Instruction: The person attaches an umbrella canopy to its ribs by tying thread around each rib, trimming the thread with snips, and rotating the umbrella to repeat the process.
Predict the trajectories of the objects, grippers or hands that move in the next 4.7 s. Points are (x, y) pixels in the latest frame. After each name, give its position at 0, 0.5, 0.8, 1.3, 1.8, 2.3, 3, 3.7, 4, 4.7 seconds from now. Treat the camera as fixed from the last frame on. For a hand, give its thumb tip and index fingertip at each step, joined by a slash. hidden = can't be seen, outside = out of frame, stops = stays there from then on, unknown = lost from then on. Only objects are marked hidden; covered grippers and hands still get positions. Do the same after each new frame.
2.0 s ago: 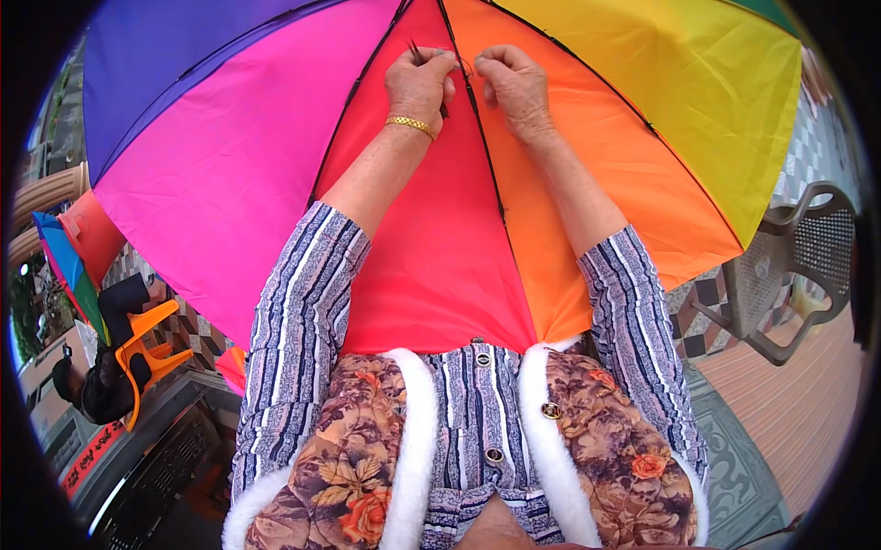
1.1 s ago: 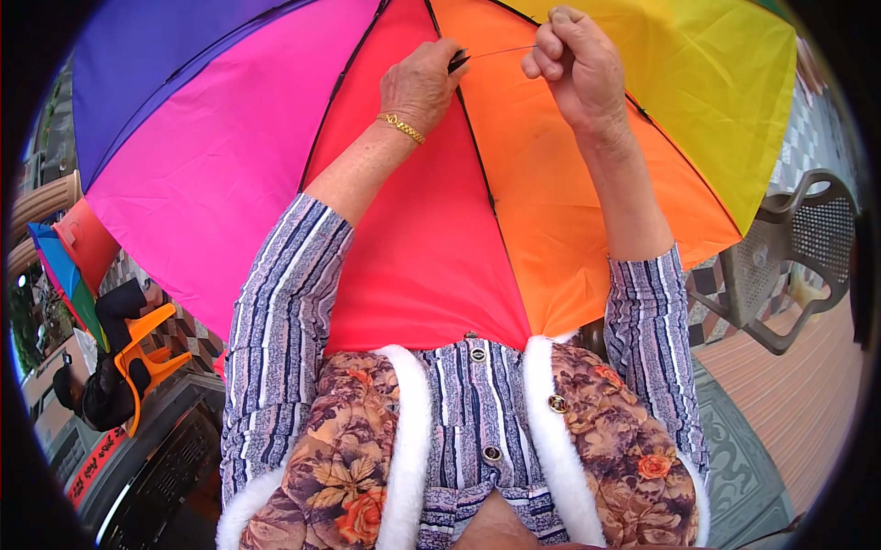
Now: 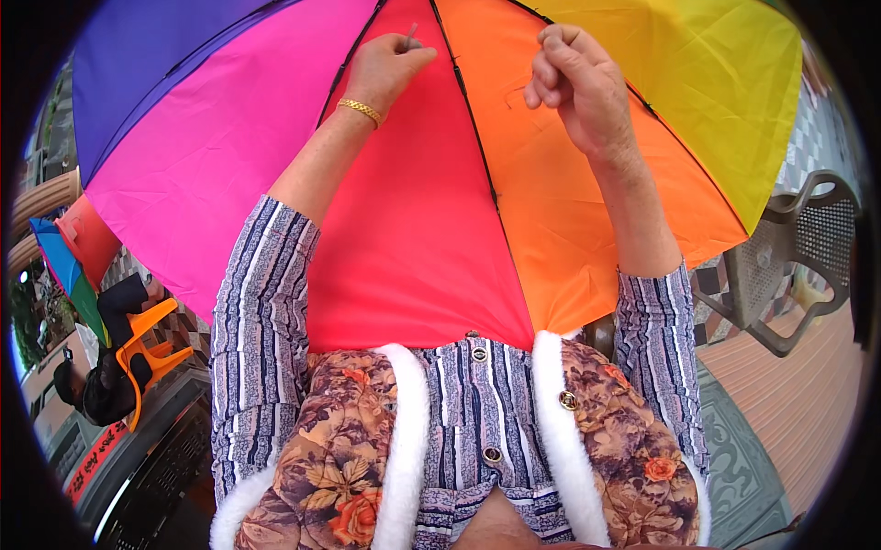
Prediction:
open rainbow umbrella: (427, 99) (423, 100) (417, 102) (425, 5) (425, 5) (425, 5) (425, 5) (425, 5) (425, 5) (433, 22)
black thread snips: (406, 45) (444, 54) (439, 51) (432, 68) (74, 265) outside hidden hidden (188, 466) (324, 163)
needle with thin thread: (519, 91) (491, 124) (483, 125) hidden hidden hidden hidden hidden hidden (638, 253)
left hand: (428, 51)/(418, 57) (461, 61)/(438, 61) (454, 60)/(441, 60) (454, 71)/(445, 79) (112, 253)/(135, 135) (142, 538)/(115, 515) unknown
right hand: (556, 40)/(544, 46) (500, 119)/(493, 123) (490, 121)/(483, 124) (498, 140)/(496, 137) (620, 268)/(607, 252) unknown

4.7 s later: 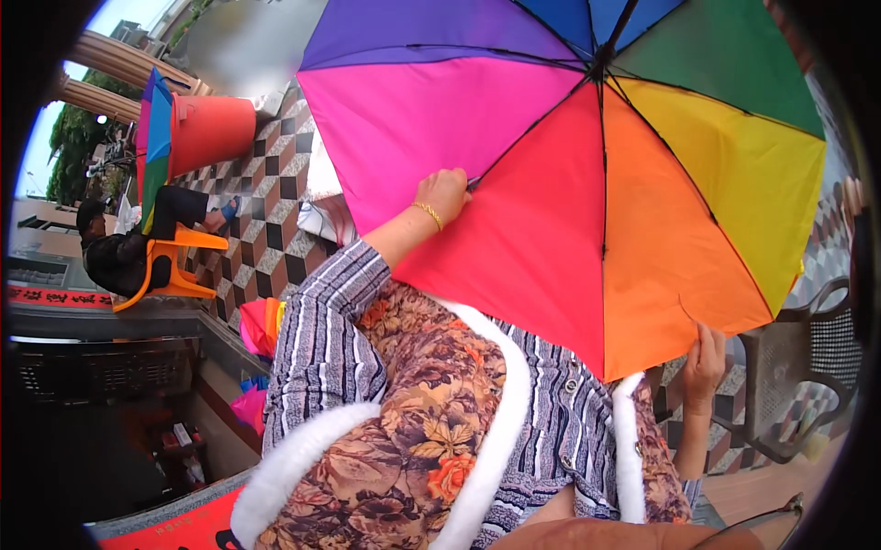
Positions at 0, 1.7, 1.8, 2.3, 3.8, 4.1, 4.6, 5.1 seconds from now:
open rainbow umbrella: (585, 117) (541, 169) (543, 168) (542, 170) (548, 191) (555, 193) (554, 199) (553, 202)
black thread snips: (471, 184) (523, 191) stops
needle with thin thread: (688, 313) hidden hidden (563, 182) (546, 177) stops
left hand: (468, 194)/(457, 185) (542, 176)/(543, 181) stops
right hand: (704, 340)/(705, 322) (596, 199)/(585, 194) (592, 197)/(582, 192) (575, 182)/(570, 178) (551, 187)/(556, 189) stops

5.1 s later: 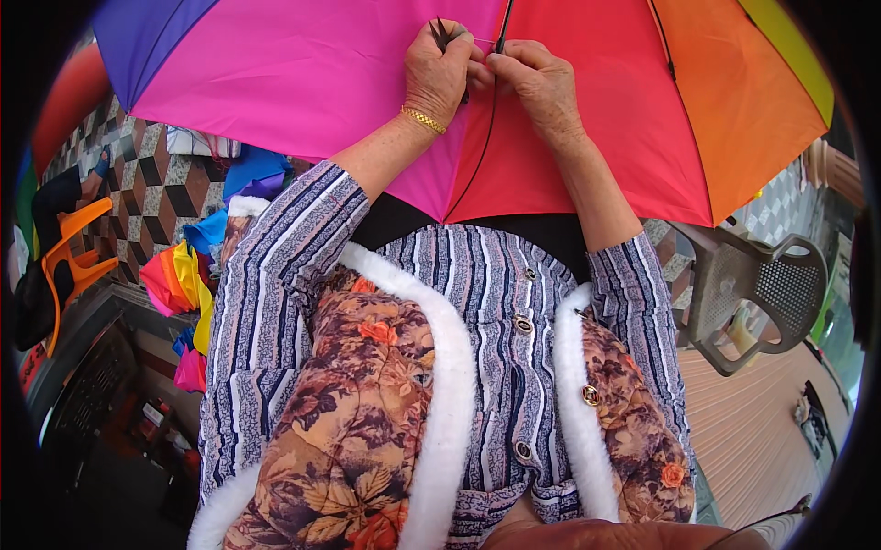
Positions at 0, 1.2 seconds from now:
needle with thin thread: (483, 43) (514, 52)

